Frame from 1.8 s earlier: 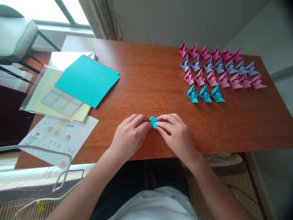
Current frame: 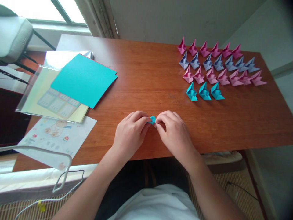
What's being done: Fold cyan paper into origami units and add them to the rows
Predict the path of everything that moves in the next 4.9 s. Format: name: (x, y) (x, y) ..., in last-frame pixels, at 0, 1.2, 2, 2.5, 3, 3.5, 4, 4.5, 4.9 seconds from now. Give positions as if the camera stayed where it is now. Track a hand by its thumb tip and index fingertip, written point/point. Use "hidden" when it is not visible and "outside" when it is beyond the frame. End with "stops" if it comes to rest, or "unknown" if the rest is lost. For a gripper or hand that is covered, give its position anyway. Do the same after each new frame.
cyan origami paper boat: (152, 120) (151, 120) (151, 111) (151, 111) (152, 111) (153, 113) (154, 114) (154, 116) (154, 117)
left hand: (149, 122)/(150, 123) (148, 124)/(151, 117) (155, 115)/(151, 112) (156, 119)/(151, 115) (156, 117)/(151, 115) (157, 120)/(152, 117) (156, 117)/(151, 117) (158, 120)/(151, 119) (159, 121)/(151, 120)
right hand: (157, 123)/(156, 126) (155, 122)/(153, 124) (154, 113)/(152, 112) (155, 116)/(150, 112) (155, 114)/(151, 113) (154, 112)/(153, 114) (155, 111)/(152, 113) (155, 111)/(155, 116) (156, 111)/(155, 117)

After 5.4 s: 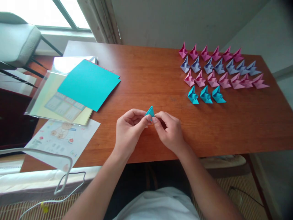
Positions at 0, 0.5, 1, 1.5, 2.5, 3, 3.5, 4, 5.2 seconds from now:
cyan origami paper boat: (151, 113) (151, 114) (154, 116) (153, 116) (156, 121) (156, 125) (155, 117) stops
left hand: (154, 117)/(148, 117) (154, 117)/(150, 117) (157, 120)/(152, 119) (157, 120)/(154, 121) (161, 124)/(155, 124) (162, 124)/(156, 126) (159, 122)/(154, 122) (159, 122)/(151, 125) (160, 124)/(154, 128)
right hand: (153, 119)/(153, 125) (153, 120)/(155, 127) (156, 118)/(155, 121) (155, 119)/(155, 122) (157, 119)/(158, 121) (157, 120)/(159, 126) (159, 118)/(160, 123) (162, 118)/(161, 124) (159, 120)/(158, 127)

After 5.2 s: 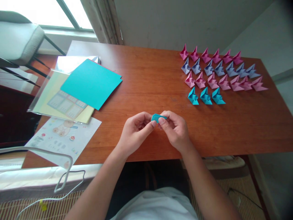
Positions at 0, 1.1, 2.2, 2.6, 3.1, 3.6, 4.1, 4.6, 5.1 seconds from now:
cyan origami paper boat: (157, 118) (157, 115) (151, 118) (153, 119) (152, 120) (155, 118) (153, 115) stops
left hand: (161, 123)/(155, 127) (157, 119)/(152, 126) (159, 122)/(151, 127) (157, 120)/(152, 120) (154, 117)/(152, 120) (158, 120)/(156, 120) (153, 117)/(152, 115) (153, 117)/(150, 113) (153, 116)/(151, 112)
right hand: (159, 119)/(158, 126) (159, 116)/(158, 123) (157, 120)/(157, 122) (156, 120)/(156, 122) (155, 121)/(157, 121) (156, 119)/(159, 122) (157, 117)/(157, 122) (159, 116)/(159, 118) (158, 116)/(157, 118)

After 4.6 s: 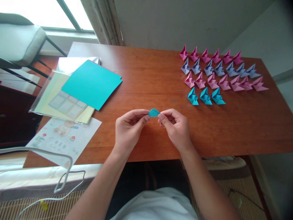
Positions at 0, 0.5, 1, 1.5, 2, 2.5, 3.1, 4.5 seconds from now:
cyan origami paper boat: (154, 113) (154, 113) (157, 118) (155, 117) (155, 115) (154, 114) (155, 117) (158, 119)
left hand: (153, 118)/(149, 113) (152, 116)/(151, 113) (156, 119)/(155, 118) (154, 118)/(153, 118) (155, 117)/(152, 116) (154, 117)/(151, 113) (150, 120)/(155, 119) (155, 120)/(157, 121)

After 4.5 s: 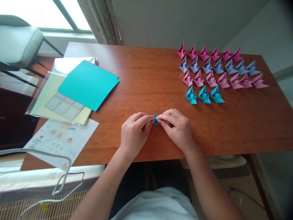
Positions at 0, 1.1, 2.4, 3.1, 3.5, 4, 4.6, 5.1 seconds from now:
cyan origami paper boat: (156, 119) (156, 118) (157, 113) (153, 113) (153, 117) (153, 117) (155, 113) (155, 114)
left hand: (153, 120)/(155, 121) (149, 118)/(153, 120) (145, 114)/(142, 113) (142, 115)/(144, 111) (138, 113)/(141, 110) (139, 114)/(142, 111) (140, 116)/(144, 112) (150, 120)/(149, 107)
right hand: (159, 119)/(156, 121) (164, 116)/(162, 119) (175, 112)/(174, 116) (166, 116)/(164, 116) (167, 116)/(166, 114) (164, 122)/(163, 121) (164, 119)/(162, 119) (163, 118)/(162, 117)

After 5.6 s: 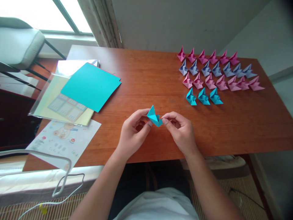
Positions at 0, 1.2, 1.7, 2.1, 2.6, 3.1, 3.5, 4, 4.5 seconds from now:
cyan origami paper boat: (155, 118) (157, 121) (159, 124) stops
left hand: (154, 123)/(154, 113) (154, 125)/(158, 117) (152, 125)/(163, 118) (153, 125)/(159, 117) (154, 125)/(158, 116) (156, 125)/(158, 119) (156, 125)/(158, 119) (157, 125)/(159, 119) (159, 126)/(159, 125)
right hand: (163, 120)/(161, 121) (161, 123)/(164, 117) (161, 125)/(160, 122) (161, 125)/(163, 113) (159, 125)/(157, 118) (159, 125)/(155, 119) (160, 124)/(154, 121) (161, 122)/(160, 122) (160, 122)/(155, 118)

